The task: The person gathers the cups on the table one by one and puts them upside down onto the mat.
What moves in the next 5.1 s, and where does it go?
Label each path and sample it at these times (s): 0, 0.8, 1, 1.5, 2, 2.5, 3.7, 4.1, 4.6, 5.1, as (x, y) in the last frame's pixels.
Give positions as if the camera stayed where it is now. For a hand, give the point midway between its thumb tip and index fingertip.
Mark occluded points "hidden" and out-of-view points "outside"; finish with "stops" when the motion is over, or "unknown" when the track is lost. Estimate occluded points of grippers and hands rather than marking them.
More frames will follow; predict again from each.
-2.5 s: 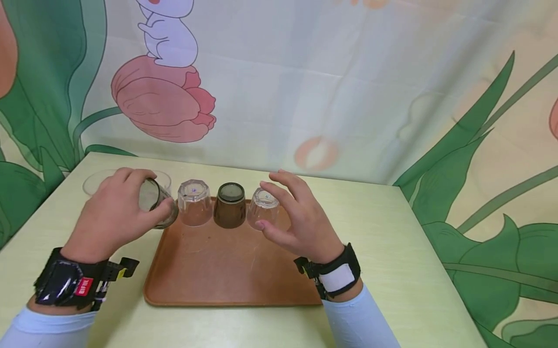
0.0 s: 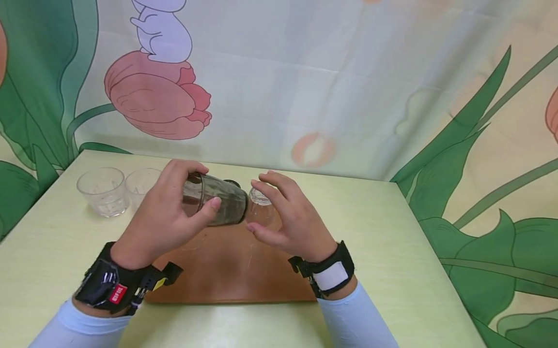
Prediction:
smoky gray glass cup: (217, 200) (228, 203) (232, 205) (235, 207) (235, 206) (235, 203) (235, 203) (236, 203) (235, 204) (239, 200)
left hand: (214, 186) (222, 188) (226, 190) (230, 194) (229, 193) (217, 185) (180, 204) (177, 210) (178, 220) (178, 223)
right hand: (248, 201) (243, 205) (242, 207) (240, 209) (241, 207) (244, 206) (244, 206) (245, 206) (243, 206) (248, 203)

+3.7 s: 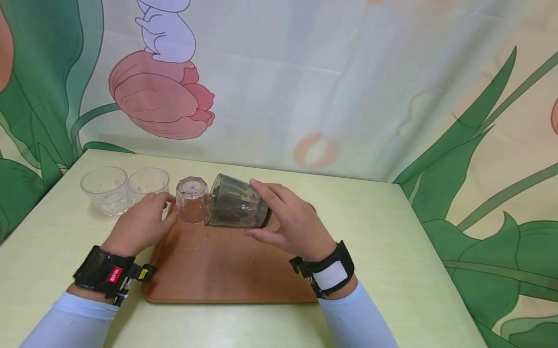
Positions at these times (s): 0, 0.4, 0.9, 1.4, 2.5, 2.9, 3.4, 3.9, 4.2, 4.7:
smoky gray glass cup: (238, 203) (239, 203) (238, 204) (242, 199) (249, 199) (250, 200) (250, 202) (250, 204) stops
left hand: (182, 203) (180, 210) (180, 219) stops

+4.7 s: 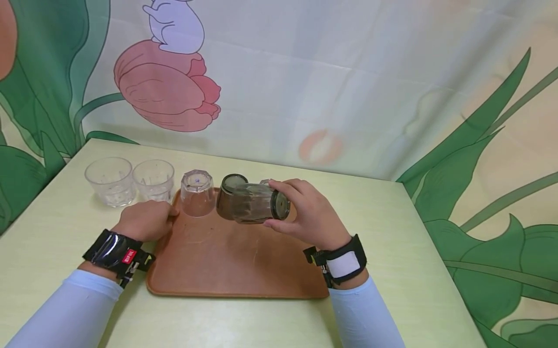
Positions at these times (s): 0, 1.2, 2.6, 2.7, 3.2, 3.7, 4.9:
smoky gray glass cup: (260, 203) (263, 213) (261, 227) stops
left hand: (183, 214) (183, 214) (183, 215) (183, 214) (183, 214) (182, 215) (197, 203)
right hand: (263, 201) (262, 205) (255, 213) (254, 213) (254, 215) (254, 215) (262, 202)

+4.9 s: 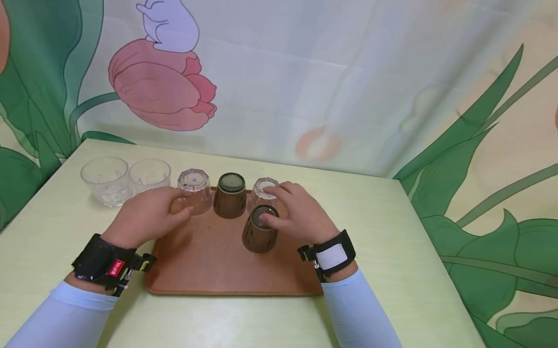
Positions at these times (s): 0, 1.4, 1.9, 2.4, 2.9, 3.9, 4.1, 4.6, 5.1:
left hand: (194, 203) (231, 187) (233, 186) (230, 184) (225, 181) (206, 172) (200, 170) (191, 169) (183, 170)
right hand: (259, 200) (266, 190) (262, 192) (259, 194) (257, 195) (251, 200) (249, 202) (246, 205) (244, 206)

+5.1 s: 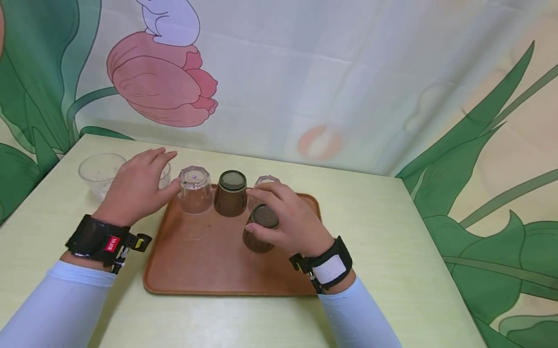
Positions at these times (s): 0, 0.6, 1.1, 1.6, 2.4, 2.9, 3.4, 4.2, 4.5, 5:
left hand: (184, 167) (178, 170) (178, 170) (178, 171) (176, 174) (176, 175) (177, 177) (174, 176) (173, 176) (170, 174)

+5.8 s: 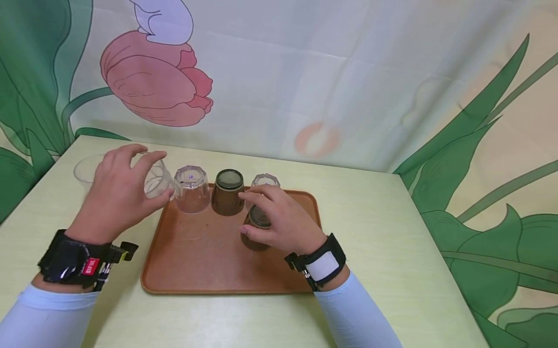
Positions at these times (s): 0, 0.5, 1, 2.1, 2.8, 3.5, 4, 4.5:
clear faceted glass cup: (153, 180) (163, 180) (176, 183) (207, 193) (222, 199) (234, 202) stops
left hand: (174, 174) (184, 176) (194, 178) (220, 190) (232, 195) (243, 197) (245, 196) (241, 192)

